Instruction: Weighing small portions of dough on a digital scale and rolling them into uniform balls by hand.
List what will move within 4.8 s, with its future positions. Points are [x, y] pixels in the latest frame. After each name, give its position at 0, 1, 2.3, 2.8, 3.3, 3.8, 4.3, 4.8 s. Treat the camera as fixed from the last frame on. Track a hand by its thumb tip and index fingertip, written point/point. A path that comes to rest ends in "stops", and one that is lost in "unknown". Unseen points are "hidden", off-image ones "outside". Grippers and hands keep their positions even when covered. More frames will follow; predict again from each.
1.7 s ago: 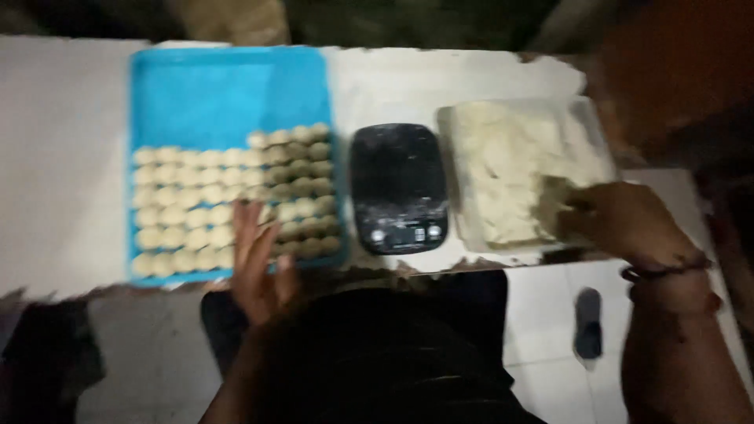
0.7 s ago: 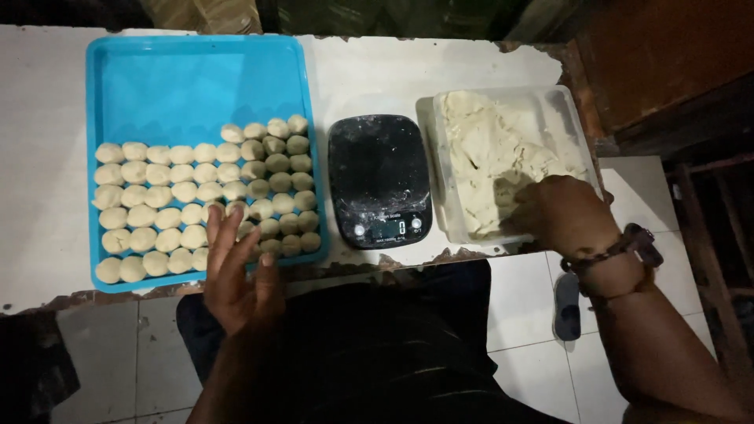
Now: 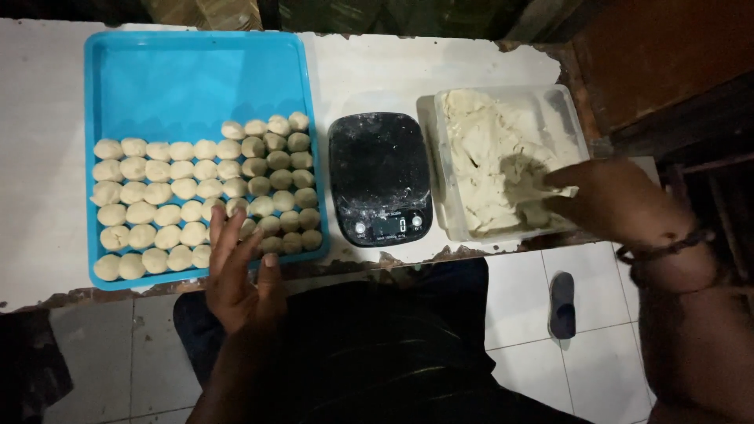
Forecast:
left hand: [266, 256]/[259, 232] [272, 254]/[263, 231] [282, 254]/[279, 236] [297, 250]/[293, 231] stops
right hand: [551, 202]/[548, 183] [583, 190]/[579, 184] [389, 159]/[388, 159] [377, 165]/[381, 166] [383, 164]/[387, 159] [397, 159]/[393, 159] [400, 164]/[397, 162] [391, 180]/[397, 182]

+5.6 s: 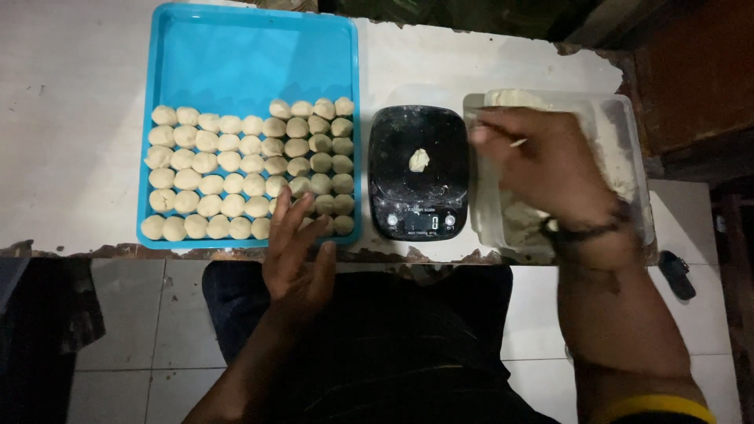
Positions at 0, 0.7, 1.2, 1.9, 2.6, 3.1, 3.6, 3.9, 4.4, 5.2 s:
left hand: [329, 240]/[328, 222] [332, 240]/[330, 220] [330, 240]/[330, 223] [334, 240]/[334, 227] [349, 238]/[347, 219] [346, 244]/[344, 224] [346, 243]/[344, 224] [343, 242]/[341, 226] [344, 244]/[345, 225] [338, 245]/[334, 226]
right hand: [485, 138]/[474, 125] [617, 210]/[615, 210] [561, 226]/[569, 226] [485, 176]/[470, 168] [426, 168]/[423, 152] [437, 160]/[427, 160] [458, 150]/[445, 139] [481, 145]/[494, 150] [585, 191]/[584, 185] [553, 197]/[562, 207]

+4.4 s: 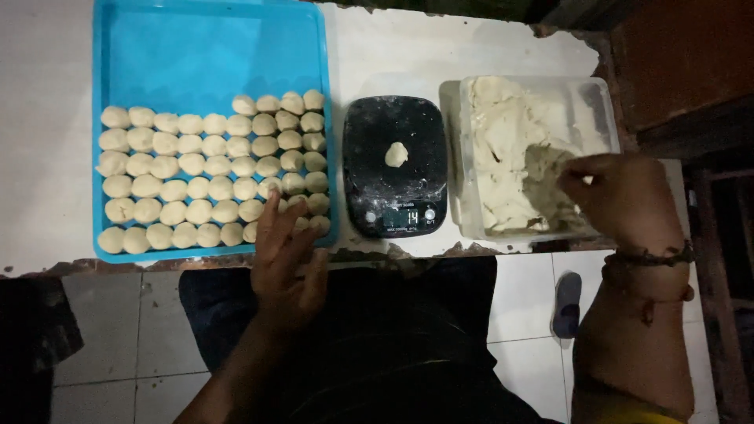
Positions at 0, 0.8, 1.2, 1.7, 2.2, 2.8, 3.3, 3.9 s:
right hand: [563, 179]/[563, 173] [533, 186]/[542, 196] [440, 174]/[437, 167] [401, 157]/[401, 152] [414, 139]/[423, 153] [434, 127]/[462, 137] [476, 115]/[485, 122] [534, 147]/[524, 149]

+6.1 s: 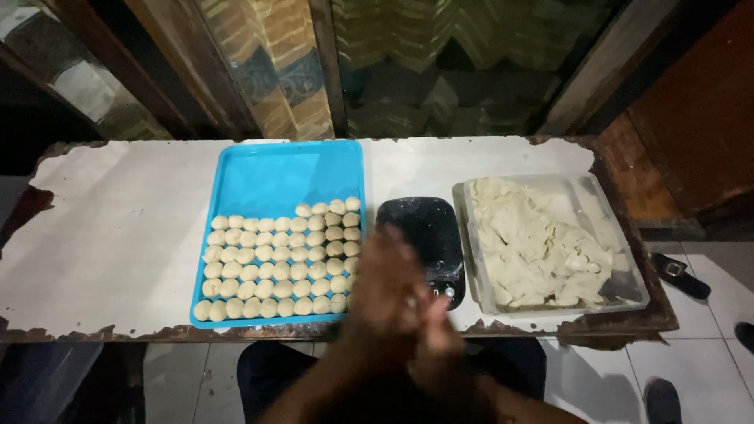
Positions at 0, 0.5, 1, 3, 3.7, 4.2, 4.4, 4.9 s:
left hand: [389, 279]/[385, 243] [419, 344]/[395, 279] [409, 294]/[394, 286] [310, 301]/[310, 246] [245, 328]/[234, 288] [265, 332]/[259, 293] [280, 327]/[280, 290] [324, 319]/[327, 288]
right hand: [409, 301]/[422, 293] [435, 301]/[423, 277] [423, 305]/[394, 292] [334, 304]/[319, 281] [308, 210]/[306, 205] [305, 233]/[306, 236] [352, 246]/[348, 229] [590, 281]/[597, 282]

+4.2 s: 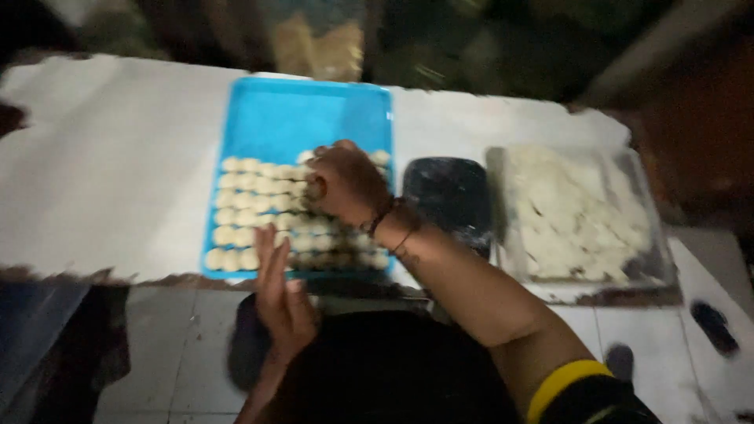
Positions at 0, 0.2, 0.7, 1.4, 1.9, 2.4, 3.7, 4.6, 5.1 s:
small dough portion: hidden hidden hidden hidden hidden hidden hidden [484, 208] [438, 203]
left hand: [293, 285]/[286, 244] [311, 281]/[308, 242] [360, 277]/[361, 244] [363, 273]/[362, 246] [363, 275]/[361, 250] [365, 275]/[364, 250] [368, 273]/[365, 250] [375, 276]/[373, 252] [369, 279]/[367, 259]
right hand: [324, 185]/[325, 187] [385, 202]/[382, 183] [614, 260]/[618, 261] [614, 248]/[603, 241] [593, 264]/[589, 260] [635, 267]/[592, 241] [580, 271]/[585, 259] [491, 219]/[483, 206] [447, 210]/[451, 213]

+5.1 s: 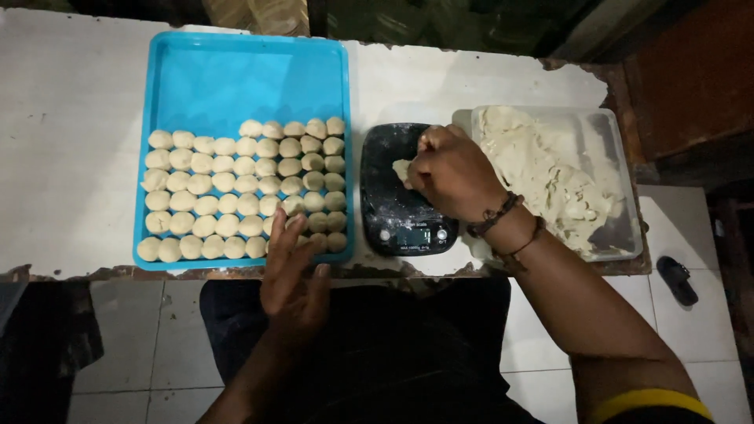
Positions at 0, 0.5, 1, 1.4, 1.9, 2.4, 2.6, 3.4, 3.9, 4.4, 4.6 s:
left hand: [324, 264]/[321, 242] [327, 264]/[325, 244] [328, 264]/[328, 245] [326, 265]/[325, 245] [325, 266]/[325, 247] [332, 265]/[331, 248] stops
right hand: [414, 180]/[418, 183] [418, 181]/[420, 166] [483, 169]/[491, 164] [479, 172]/[480, 162] [416, 173]/[404, 164] [397, 180]/[403, 165] [401, 174]/[407, 171] [420, 184]/[427, 189] [457, 214]/[428, 184] [442, 226]/[418, 198] [445, 224]/[426, 209]

